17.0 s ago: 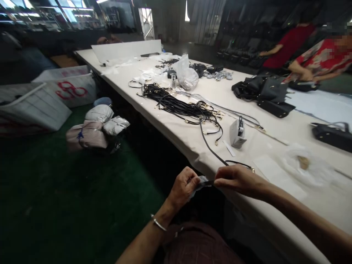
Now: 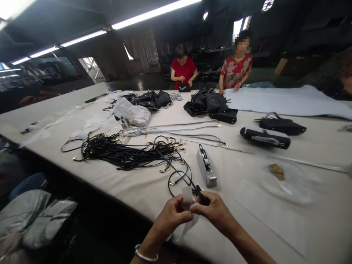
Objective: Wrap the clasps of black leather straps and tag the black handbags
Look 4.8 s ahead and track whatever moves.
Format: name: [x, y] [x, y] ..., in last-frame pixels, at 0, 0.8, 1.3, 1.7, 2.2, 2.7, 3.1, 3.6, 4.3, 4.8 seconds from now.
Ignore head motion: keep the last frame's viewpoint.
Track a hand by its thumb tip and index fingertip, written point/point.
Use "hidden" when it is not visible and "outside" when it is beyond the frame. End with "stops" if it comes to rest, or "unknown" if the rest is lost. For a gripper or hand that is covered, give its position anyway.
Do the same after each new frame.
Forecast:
black leather strap with gold clasps: [201, 197] [195, 218] [192, 259] [212, 248] [218, 232] [213, 239] [209, 234] [205, 216] outside outside
translucent white wrapping sleeve: [188, 204] [185, 245] outside outside [210, 254] [200, 251] [195, 250] [173, 259] outside outside
left hand: [194, 217]/[194, 203] [186, 258]/[182, 248] outside [190, 257]/[192, 251] [217, 258]/[216, 257] [196, 252]/[200, 263] outside/[197, 263] outside/[176, 262] outside/[165, 257] outside/[180, 262]
right hand: [191, 207]/[197, 208] [180, 225]/[191, 229] outside outside [217, 256]/[213, 246] [207, 257]/[211, 256] [200, 252]/[202, 243] [219, 233]/[216, 223] outside outside

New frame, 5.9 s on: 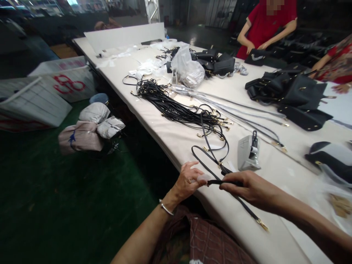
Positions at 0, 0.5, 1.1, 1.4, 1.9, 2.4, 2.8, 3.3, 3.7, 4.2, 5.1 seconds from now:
black leather strap with gold clasps: [218, 183] [223, 185] [217, 178] [219, 181] [218, 191] [219, 184] [225, 182] [229, 193] [229, 193] [229, 201] [227, 212]
translucent white wrapping sleeve: [202, 180] [209, 183] [193, 174] [199, 174] [207, 170] [206, 175] [213, 182] [208, 182] [213, 195] [214, 197] [219, 192]
left hand: [208, 182]/[209, 184] [218, 185]/[219, 193] [201, 174]/[196, 175] [207, 173]/[201, 174] [215, 162]/[217, 164] [203, 168]/[203, 173] [215, 184]/[210, 189] [213, 184]/[209, 186] [219, 198]/[218, 200] [220, 202]/[219, 196] [228, 196]/[219, 199]
right hand: [220, 185]/[226, 194] [226, 185]/[226, 191] [229, 177]/[236, 185] [231, 178]/[238, 186] [213, 189]/[214, 196] [225, 185]/[216, 180] [231, 188]/[218, 175] [237, 199]/[235, 197] [234, 198]/[233, 198] [233, 203]/[233, 207] [222, 197]/[225, 202]

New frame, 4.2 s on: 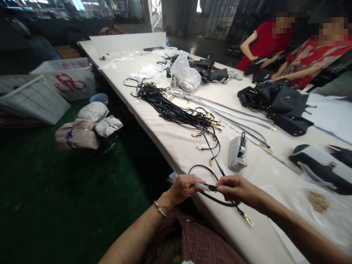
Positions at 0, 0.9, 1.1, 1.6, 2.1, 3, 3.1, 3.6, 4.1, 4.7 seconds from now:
black leather strap with gold clasps: [213, 189] [211, 198] [221, 173] [229, 184] [218, 183] [194, 186] [193, 186] [191, 198] [191, 208] [192, 233]
translucent white wrapping sleeve: [201, 186] [205, 182] [190, 190] [197, 188] [192, 191] [179, 192] [178, 194] [176, 210] [178, 224] [179, 225]
left hand: [205, 190]/[205, 186] [212, 184]/[205, 188] [205, 179]/[200, 182] [206, 195]/[201, 189] [200, 188]/[195, 189] [178, 188]/[188, 193] [177, 189]/[187, 194] [172, 208]/[186, 204] [184, 227]/[188, 216] unknown
right hand: [216, 190]/[217, 195] [207, 185]/[210, 191] [230, 177]/[223, 170] [256, 203]/[240, 188] [236, 198]/[225, 186] [205, 192]/[197, 187] [206, 192]/[197, 187] [205, 207]/[194, 199] [206, 221]/[194, 208] [206, 232]/[195, 220]

